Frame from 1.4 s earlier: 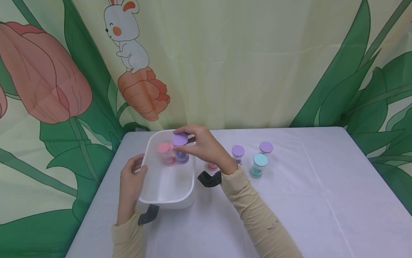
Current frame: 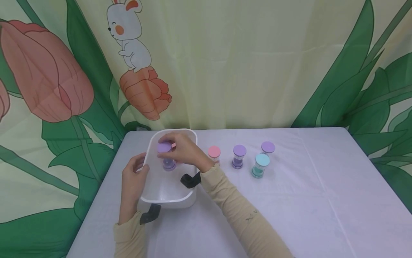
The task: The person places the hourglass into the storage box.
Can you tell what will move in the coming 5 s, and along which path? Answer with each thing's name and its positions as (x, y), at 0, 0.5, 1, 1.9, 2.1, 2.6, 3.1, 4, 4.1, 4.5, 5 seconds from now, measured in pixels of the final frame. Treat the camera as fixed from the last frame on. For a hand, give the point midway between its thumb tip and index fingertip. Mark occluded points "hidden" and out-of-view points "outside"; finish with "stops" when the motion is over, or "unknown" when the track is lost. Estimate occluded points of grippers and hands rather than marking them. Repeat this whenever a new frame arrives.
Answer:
purple hourglass: (167, 156) (166, 160) (166, 163) (167, 164) stops
right hand: (160, 150) (160, 155) (159, 159) (163, 162) (163, 162) (162, 160) (162, 156) (181, 150) (185, 150) (195, 149) (205, 148)

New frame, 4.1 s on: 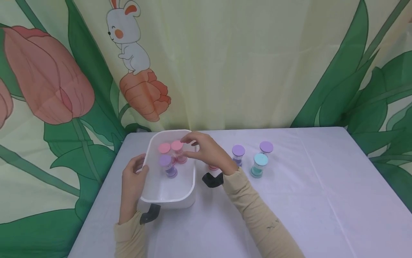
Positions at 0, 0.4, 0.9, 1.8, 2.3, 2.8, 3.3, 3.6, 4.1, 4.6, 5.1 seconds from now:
pink hourglass: (212, 166) (212, 166) (212, 166) (212, 166) (213, 159) (212, 159) (206, 152) (205, 151) (200, 148) (197, 145) (184, 146)
right hand: (183, 150) (194, 149) (204, 148) (209, 151) (210, 153) (208, 153) (204, 147) (202, 143) (198, 139) (193, 134) (183, 134)

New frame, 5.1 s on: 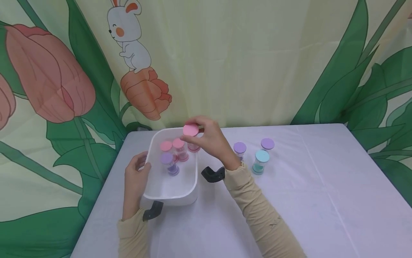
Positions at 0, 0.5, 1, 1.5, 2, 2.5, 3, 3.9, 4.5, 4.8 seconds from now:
pink hourglass: (192, 139) (182, 143) (179, 149) (179, 153) (178, 155) (179, 157) (180, 159) (181, 161) stops
right hand: (185, 131) (175, 137) (172, 143) (171, 148) (170, 149) (171, 152) (173, 155) (176, 154) (179, 148) (186, 146)

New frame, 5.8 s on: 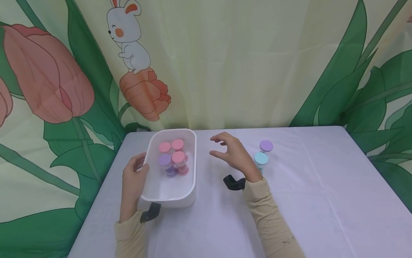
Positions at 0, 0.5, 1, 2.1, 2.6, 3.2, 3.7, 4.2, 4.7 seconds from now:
purple hourglass: (236, 155) (236, 155) (236, 155) (235, 156) (229, 153) (221, 148) (214, 144) (207, 143) (201, 141)
right hand: (213, 147) (222, 146) (229, 146) (236, 150) (231, 148) (221, 142) (211, 139) (204, 139) (197, 137)

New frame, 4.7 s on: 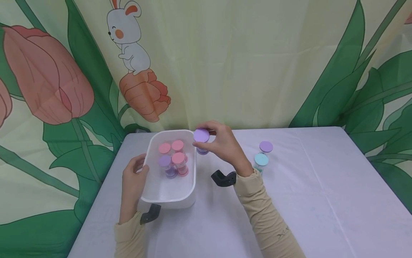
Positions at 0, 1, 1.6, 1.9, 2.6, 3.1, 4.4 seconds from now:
purple hourglass: (202, 142) (176, 149) (167, 159) (162, 164) (161, 173) (162, 174) (164, 181)
right hand: (197, 138) (171, 144) (160, 155) (155, 159) (154, 170) (156, 172) (157, 175)

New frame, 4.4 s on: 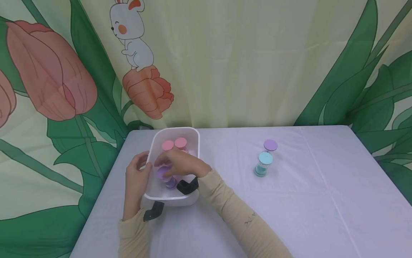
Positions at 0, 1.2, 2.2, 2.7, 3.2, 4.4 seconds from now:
right hand: (160, 173) (176, 163) (203, 157) (216, 156) (231, 154) (259, 155)

